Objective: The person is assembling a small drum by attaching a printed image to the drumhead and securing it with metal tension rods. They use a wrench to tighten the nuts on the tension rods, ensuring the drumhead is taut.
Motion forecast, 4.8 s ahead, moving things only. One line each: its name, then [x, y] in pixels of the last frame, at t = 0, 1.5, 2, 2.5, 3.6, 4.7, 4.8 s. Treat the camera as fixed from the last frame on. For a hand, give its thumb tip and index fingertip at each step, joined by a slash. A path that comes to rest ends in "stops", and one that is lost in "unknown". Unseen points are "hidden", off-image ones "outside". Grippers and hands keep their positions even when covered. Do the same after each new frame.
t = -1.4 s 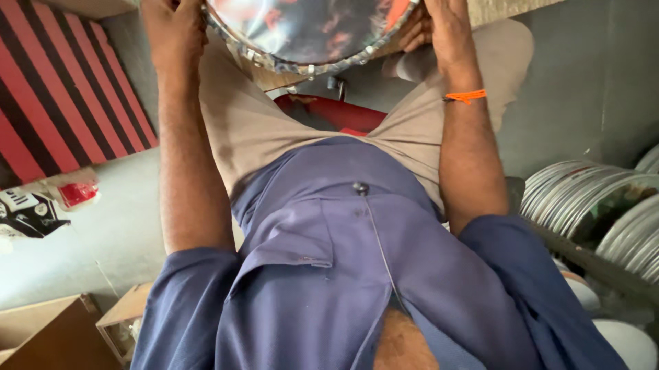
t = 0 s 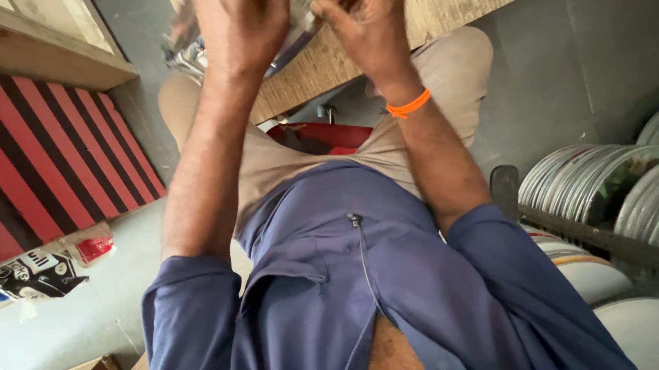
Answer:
small metal drum with printed drumhead and tension rods: [270, 33] [289, 51] [288, 51] [311, 62] [247, 63] [260, 69] [260, 64]
right hand: [316, 7]/[331, 2] [318, 1]/outside unknown

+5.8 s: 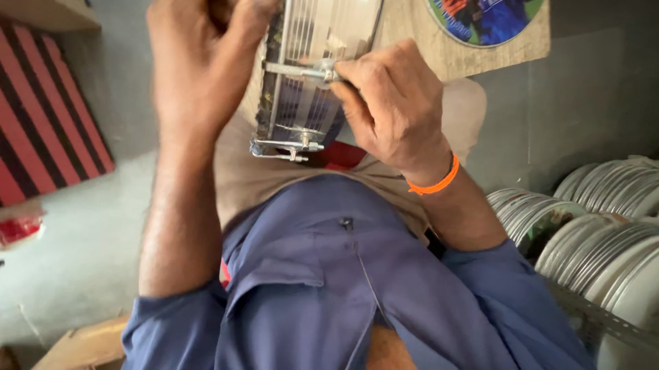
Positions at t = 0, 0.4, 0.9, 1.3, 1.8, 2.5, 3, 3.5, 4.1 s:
small metal drum with printed drumhead and tension rods: [314, 64] [304, 76] [312, 78] [317, 76] [314, 76] [324, 56] [313, 53] [311, 60] [313, 62]
left hand: [265, 1]/[240, 13] [269, 11]/[246, 25] [293, 32]/[260, 35] [291, 37]/[261, 46] [293, 36]/[260, 44] [297, 13]/[273, 19] [276, 3]/[245, 9] [289, 24]/[257, 38] [281, 43]/[261, 41]
right hand: [334, 80]/[342, 66] [345, 51]/[376, 11] [348, 29]/[367, 18] [347, 50]/[368, 30] [347, 50]/[360, 34] [359, 17]/[373, 1] [301, 121]/[303, 103] [322, 48]/[342, 25] [333, 40]/[353, 23]

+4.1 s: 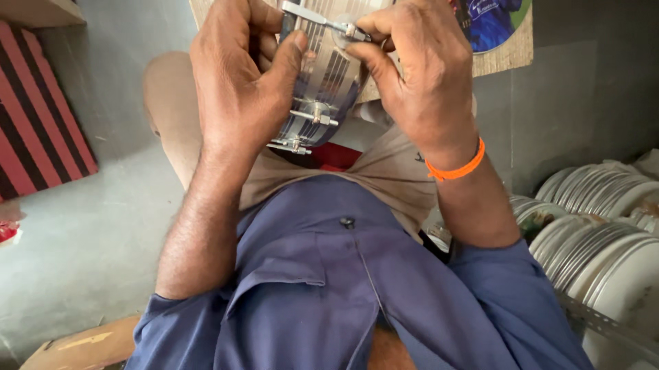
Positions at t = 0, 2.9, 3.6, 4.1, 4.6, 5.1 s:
small metal drum with printed drumhead and tension rods: [324, 64] [324, 109] [335, 85] stops
left hand: [291, 44]/[272, 41] [327, 72]/[290, 82] [324, 64]/[281, 79] [326, 65]/[284, 76] [326, 63]/[290, 69] [328, 63]/[295, 73]
right hand: [345, 43]/[368, 26] [324, 8]/outside [368, 80]/[394, 65] [371, 71]/[396, 60] [376, 75]/[395, 57] [381, 73]/[394, 59]

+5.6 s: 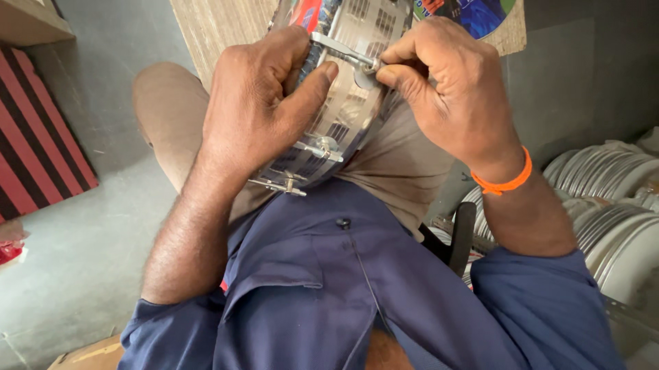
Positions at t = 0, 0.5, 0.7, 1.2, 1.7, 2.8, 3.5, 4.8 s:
small metal drum with printed drumhead and tension rods: [335, 87] [334, 89] [336, 90] [333, 86] [336, 61] [332, 45] [339, 43] [328, 32]
left hand: [329, 68]/[294, 74] [332, 68]/[297, 74] [332, 71]/[295, 80] [328, 71]/[290, 78] [332, 84]/[298, 97] [309, 41]/[288, 37] [305, 33]/outside [305, 31]/[286, 1]
right hand: [377, 71]/[397, 63] [384, 66]/[394, 53] [387, 73]/[397, 65] [376, 76]/[389, 65] outside [362, 43]/[375, 31] [355, 50]/[376, 23] [353, 48]/[369, 23]

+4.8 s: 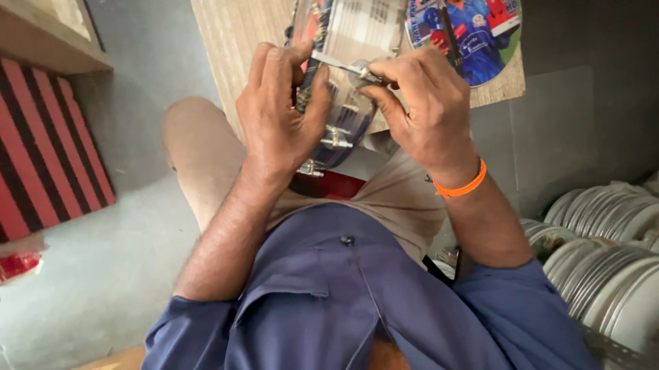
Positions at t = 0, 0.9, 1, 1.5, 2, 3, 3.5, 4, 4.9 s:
small metal drum with printed drumhead and tension rods: [342, 72] [344, 71] [344, 74] [351, 87] [349, 66] [349, 43] [326, 45] [328, 47] [327, 42]
left hand: [322, 71]/[308, 48] [326, 70]/[307, 66] [327, 71]/[307, 67] [313, 141]/[300, 133] [317, 80]/[295, 27] [330, 57]/[327, 12] [343, 46]/[336, 5] [347, 44]/[340, 6] [347, 40]/outside
right hand: [362, 85]/[376, 66] [372, 78]/[377, 61] [373, 77]/[378, 61] [380, 85]/[406, 44] [379, 53]/[393, 37] [381, 61]/[394, 51] [392, 53]/[410, 45] [395, 44]/[406, 38] [396, 47]/[411, 36]

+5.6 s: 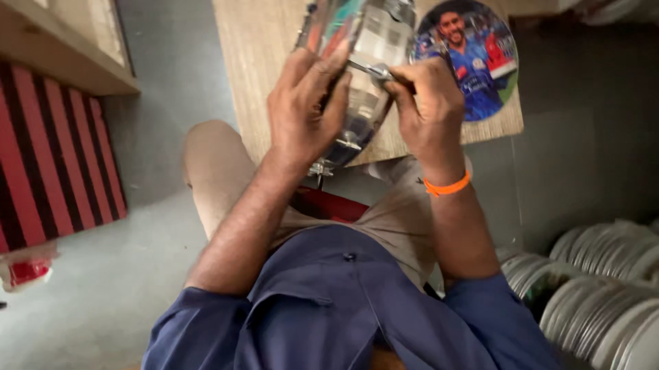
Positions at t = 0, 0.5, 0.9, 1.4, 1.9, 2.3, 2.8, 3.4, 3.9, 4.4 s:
small metal drum with printed drumhead and tension rods: [352, 72] [359, 83] [355, 95] [356, 99] [356, 98] [357, 103] [342, 116] [342, 111] [350, 118] [363, 127]
left hand: [345, 74]/[342, 41] [323, 135]/[323, 112] [334, 101]/[333, 60] [330, 109]/[328, 66] [328, 111]/[334, 73] [331, 120]/[333, 86] [339, 103]/[326, 55] [344, 61]/[349, 11] [344, 83]/[356, 33] [350, 127]/[360, 75]
right hand: [387, 78]/[396, 71] [395, 83]/[411, 71] [378, 103]/[387, 92] [381, 104]/[395, 94] [378, 103]/[395, 98] [418, 61]/[440, 37] [392, 45]/[394, 40] [386, 57]/[395, 48] [389, 73]/[396, 69] [391, 110]/[407, 105]

